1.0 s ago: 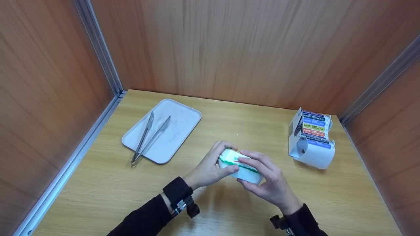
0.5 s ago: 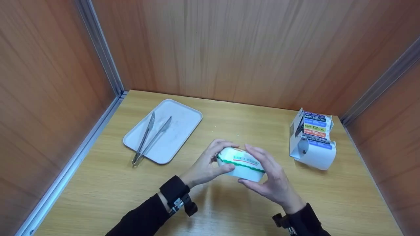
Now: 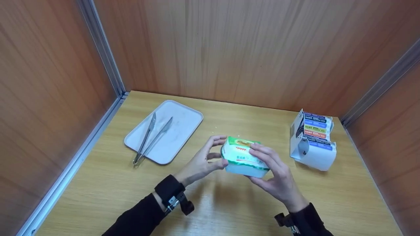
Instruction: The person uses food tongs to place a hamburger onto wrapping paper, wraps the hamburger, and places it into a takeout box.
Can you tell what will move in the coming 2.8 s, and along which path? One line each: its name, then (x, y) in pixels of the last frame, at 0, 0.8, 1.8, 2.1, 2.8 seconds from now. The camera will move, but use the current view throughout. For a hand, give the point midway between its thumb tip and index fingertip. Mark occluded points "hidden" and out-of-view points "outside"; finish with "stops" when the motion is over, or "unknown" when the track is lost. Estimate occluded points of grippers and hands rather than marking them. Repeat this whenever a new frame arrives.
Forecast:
green and white burger takeout box: (244, 157) (239, 151) (232, 151) stops
left hand: (227, 148) (225, 150) (221, 151) stops
right hand: (245, 164) (249, 156) (242, 159) (240, 158) (238, 156)

